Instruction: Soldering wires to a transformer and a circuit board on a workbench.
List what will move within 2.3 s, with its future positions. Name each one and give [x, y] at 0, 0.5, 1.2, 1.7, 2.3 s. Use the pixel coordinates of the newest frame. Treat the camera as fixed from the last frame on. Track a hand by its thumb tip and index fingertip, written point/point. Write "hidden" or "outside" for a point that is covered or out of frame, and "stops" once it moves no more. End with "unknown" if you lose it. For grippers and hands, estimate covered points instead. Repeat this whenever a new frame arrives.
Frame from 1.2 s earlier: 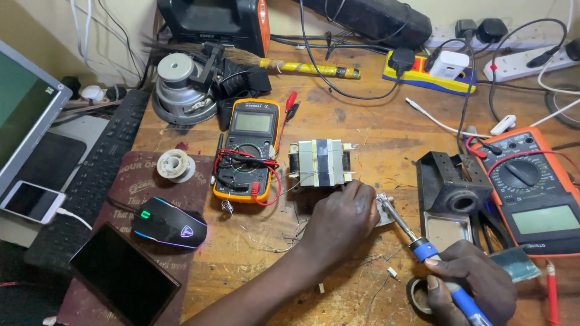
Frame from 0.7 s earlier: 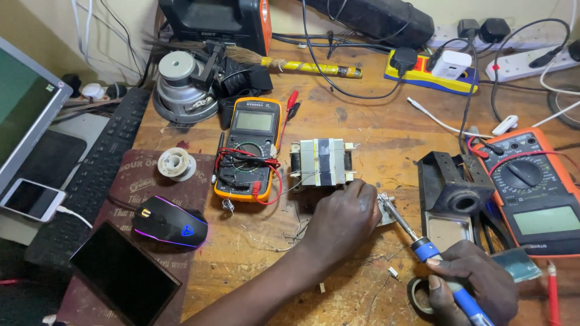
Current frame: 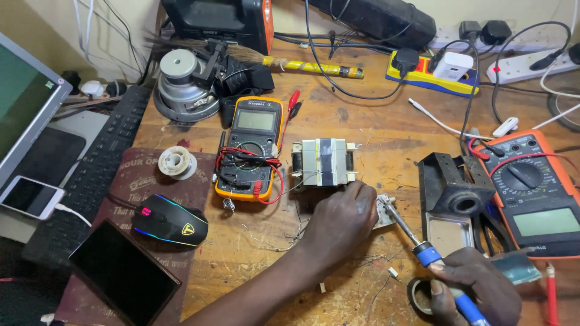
blue-handled soldering iron: [432, 260] [427, 269] [428, 274] [433, 273] [428, 274]
right hand: [437, 285]/[432, 267] [423, 289]/[425, 286] [424, 296]/[429, 289] [432, 294]/[433, 289] [425, 292]/[426, 285]

